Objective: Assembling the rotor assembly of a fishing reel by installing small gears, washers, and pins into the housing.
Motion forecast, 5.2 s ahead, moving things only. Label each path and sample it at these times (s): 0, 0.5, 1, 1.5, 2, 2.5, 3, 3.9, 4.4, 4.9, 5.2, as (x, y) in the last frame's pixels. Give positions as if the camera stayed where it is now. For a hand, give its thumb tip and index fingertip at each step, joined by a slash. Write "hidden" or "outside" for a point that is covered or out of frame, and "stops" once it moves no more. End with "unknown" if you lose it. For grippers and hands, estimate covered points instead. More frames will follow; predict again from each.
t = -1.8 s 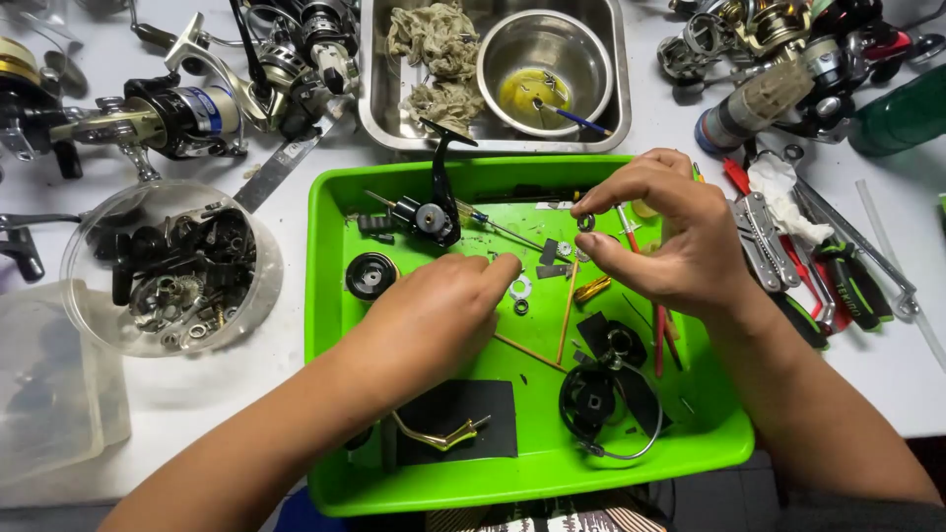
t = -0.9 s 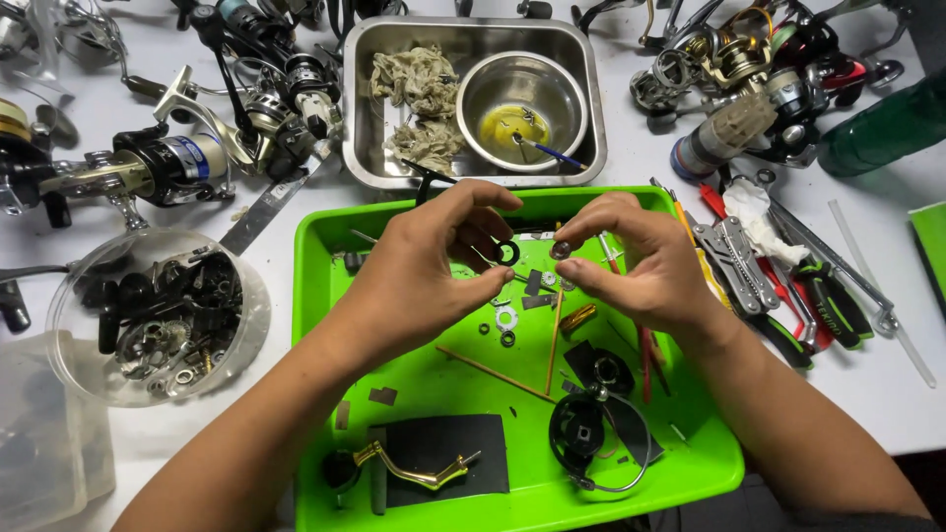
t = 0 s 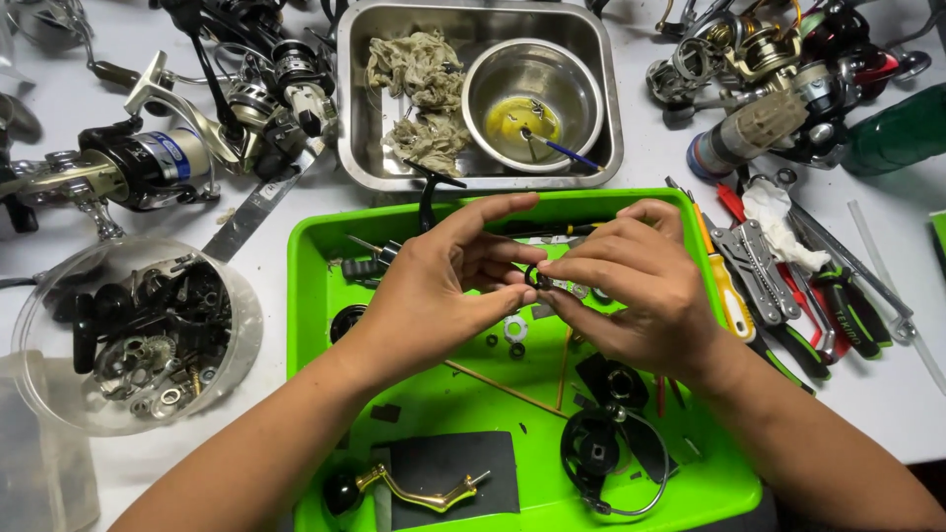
small metal ball bearing: (542, 279) (542, 277) (545, 278) (541, 274) (540, 266) (536, 266) (545, 216) (531, 226) (529, 233) (403, 125) (379, 122)
black plastic ring: (532, 275) (536, 274) (542, 277) (541, 274) (540, 266) (536, 266) (545, 216) (531, 226) (529, 233) (403, 125) (379, 122)
black reel body with shaft: (427, 198) (427, 198) (427, 198) (427, 198) (427, 198) (427, 198) (427, 198) (427, 198) (427, 198) (427, 198) (411, 265)
left hand: (534, 296)/(536, 204) (532, 289)/(528, 185) (539, 298)/(524, 178) (539, 292)/(522, 187) (528, 272)/(517, 188) (526, 271)/(523, 194) (490, 243)/(492, 175) (419, 286)/(449, 197) (361, 261)/(364, 200) (341, 246)/(332, 206) (306, 238)/(302, 190)
right hand: (538, 287)/(544, 275) (541, 290)/(546, 270) (546, 291)/(549, 270) (541, 288)/(549, 277) (537, 290)/(554, 266) (542, 274)/(550, 273) (554, 217)/(558, 216) (537, 226)/(549, 232) (537, 235)/(543, 234) (416, 130)/(422, 128) (392, 128)/(408, 115)

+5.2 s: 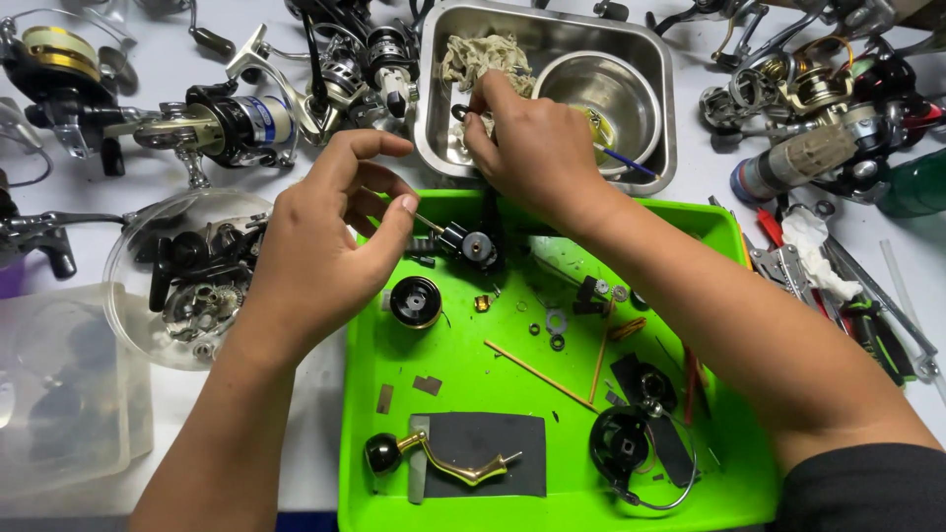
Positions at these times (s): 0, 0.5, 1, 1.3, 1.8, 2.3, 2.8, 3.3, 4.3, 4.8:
small metal ball bearing: (460, 112) (467, 113) (512, 119) (533, 119) (614, 204) (606, 214) (609, 213) (611, 215) (605, 231) (597, 229)
black plastic ring: (460, 112) (467, 113) (511, 119) (530, 119) (608, 203) (599, 214) (602, 214) (602, 215) (588, 194) (584, 192)
black reel body with shaft: (479, 245) (495, 255) (533, 268) stops
left hand: (408, 202)/(410, 159) (397, 182)/(394, 155) (421, 183)/(426, 161) (429, 170)/(432, 149) (602, 199)/(601, 198) (586, 202)/(591, 209) (594, 211)/(594, 216) (594, 208)/(594, 214) (584, 187)/(583, 199) (576, 187)/(578, 198)
right hand: (471, 119)/(487, 109) (482, 126)/(485, 120) (522, 131)/(526, 131) (542, 126)/(546, 127) (620, 207)/(612, 196) (603, 223)/(613, 192) (613, 221)/(622, 197) (616, 220)/(622, 204) (605, 229)/(609, 221) (601, 227)/(605, 220)

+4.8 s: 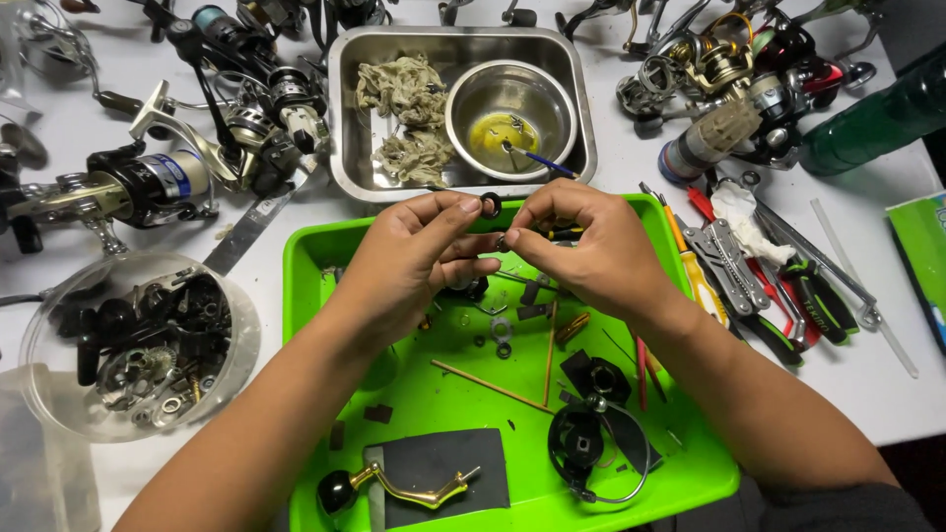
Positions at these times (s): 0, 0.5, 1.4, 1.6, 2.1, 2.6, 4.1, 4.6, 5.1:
small metal ball bearing: (503, 241) (528, 259) (570, 289) (570, 289) (570, 289) (570, 289) hidden hidden hidden
black plastic ring: (489, 205) (476, 189) (495, 215) (493, 215) (494, 218) (496, 222) (505, 230) stops
pink-handled brush: (641, 369) (641, 369) (641, 369) (650, 346) (693, 293) (742, 277) (599, 243) (602, 240) (598, 255)
left hand: (477, 202)/(488, 212) (465, 193)/(468, 199) (482, 215)/(485, 225) (481, 215)/(483, 224) (482, 218)/(484, 228) (485, 222)/(487, 231) (495, 234)/(509, 214) (497, 237)/(508, 213) (494, 226)/(507, 217)
right hand: (511, 237)/(514, 230) (542, 279)/(539, 267) (655, 326)/(642, 327) (656, 322)/(648, 324) (663, 298)/(668, 289) (695, 281)/(696, 273) (543, 241)/(543, 239) (546, 242)/(548, 239) (542, 232)/(539, 241)

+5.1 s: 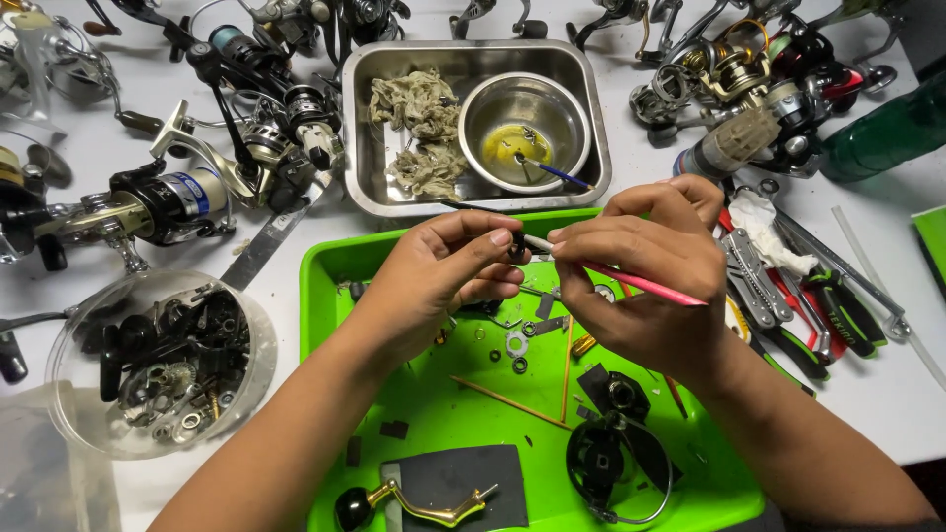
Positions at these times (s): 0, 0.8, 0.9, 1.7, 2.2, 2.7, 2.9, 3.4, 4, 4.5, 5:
pink-handled brush: (618, 273) (622, 276) (620, 278) (612, 292) (614, 291) (629, 293) (626, 298) (652, 285) (660, 279) (665, 286) (651, 294)
left hand: (507, 239)/(520, 229) (510, 249)/(519, 231) (511, 251)/(516, 230) (512, 250)/(519, 232) (514, 263)/(519, 220) (514, 271)/(519, 216) (515, 272)/(519, 215) (513, 269)/(516, 210) (514, 271)/(518, 212) (514, 269)/(514, 205) (512, 256)/(511, 209)
right hand: (557, 246)/(555, 255) (566, 249)/(561, 258) (564, 252)/(562, 261) (553, 264)/(554, 277) (554, 268)/(555, 277) (561, 265)/(562, 275) (553, 278)/(554, 277) (571, 263)/(575, 272) (571, 262)/(576, 264) (578, 253)/(576, 267) (566, 258)/(564, 269)

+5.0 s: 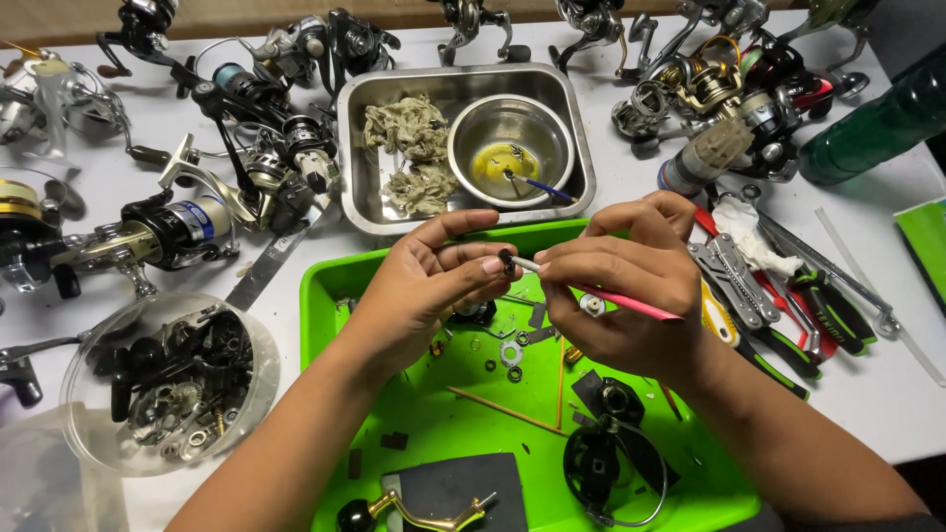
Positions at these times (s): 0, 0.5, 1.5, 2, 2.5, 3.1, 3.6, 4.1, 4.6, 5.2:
small metal ball bearing: hidden hidden (571, 307) (546, 317) (520, 328) (543, 240) (519, 250) (514, 252) (528, 282) (522, 274)
black plastic ring: (507, 260) (499, 254) (465, 220) (461, 220) (462, 219) (500, 253) (510, 254) (511, 254) (525, 283) (519, 276)
pink-handled brush: (597, 291) (678, 253) (657, 357) (658, 393) stops
left hand: (496, 267)/(496, 223) (491, 267)/(488, 217) (459, 230)/(453, 191) (455, 229)/(447, 190) (455, 226)/(449, 190) (503, 271)/(489, 208) (506, 277)/(495, 208) (505, 277)/(494, 204) (514, 297)/(524, 238) (509, 294)/(521, 237)
right hand: (544, 266)/(541, 276) (613, 240)/(616, 238) (664, 356)/(655, 345) (524, 339)/(532, 326) (517, 338)/(523, 319) (557, 246)/(537, 240) (518, 263)/(522, 248) (516, 270)/(517, 250) (530, 289)/(533, 264) (522, 281)/(529, 262)

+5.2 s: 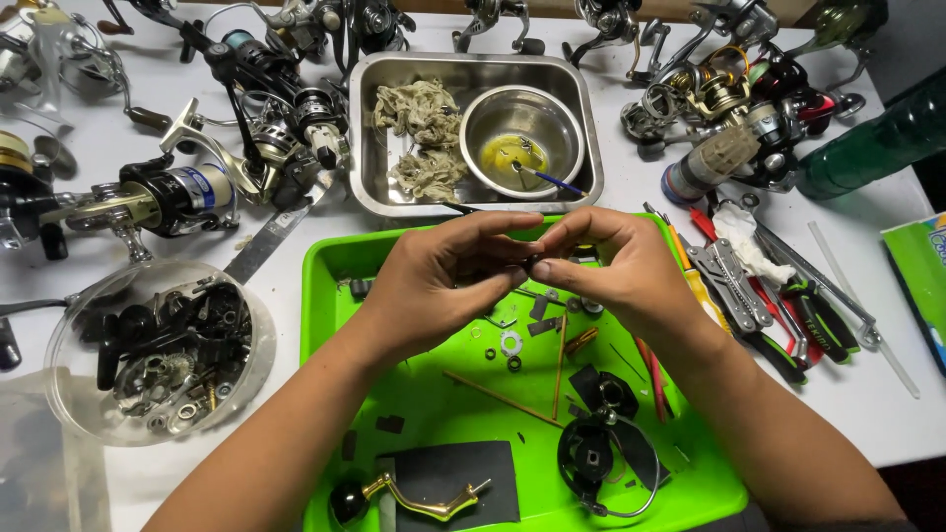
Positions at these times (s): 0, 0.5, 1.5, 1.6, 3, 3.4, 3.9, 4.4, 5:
small metal ball bearing: (531, 263) (528, 256) (507, 254) (515, 271) (572, 289) (577, 288) (569, 279) (422, 166) (504, 112)
black plastic ring: (531, 263) (527, 256) (507, 258) (515, 276) (574, 287) (580, 286) (571, 278) (421, 167) (501, 114)
black reel body with shaft: (480, 307) (480, 307) (480, 307) (480, 307) (480, 307) (480, 307) (480, 307) (480, 307) (488, 264)
dirty crumpled rag: (418, 111) (418, 111) (418, 111) (418, 111) (439, 119) (433, 119) (428, 119) (397, 117) (397, 117)
left hand: (520, 280)/(537, 223) (514, 258)/(519, 204) (314, 234)/(339, 197) (314, 228)/(332, 184) (406, 106)/(410, 113) (370, 96)/(374, 111) (396, 98)/(397, 100) (337, 76)/(331, 55) (337, 234)/(344, 175)
right hand: (533, 269)/(540, 250) (521, 255)/(526, 238) (508, 277)/(500, 249) (517, 294)/(508, 266) (575, 306)/(571, 277) (579, 307)/(577, 275) (572, 299)/(567, 268) (424, 182)/(430, 158) (495, 138)/(502, 108)

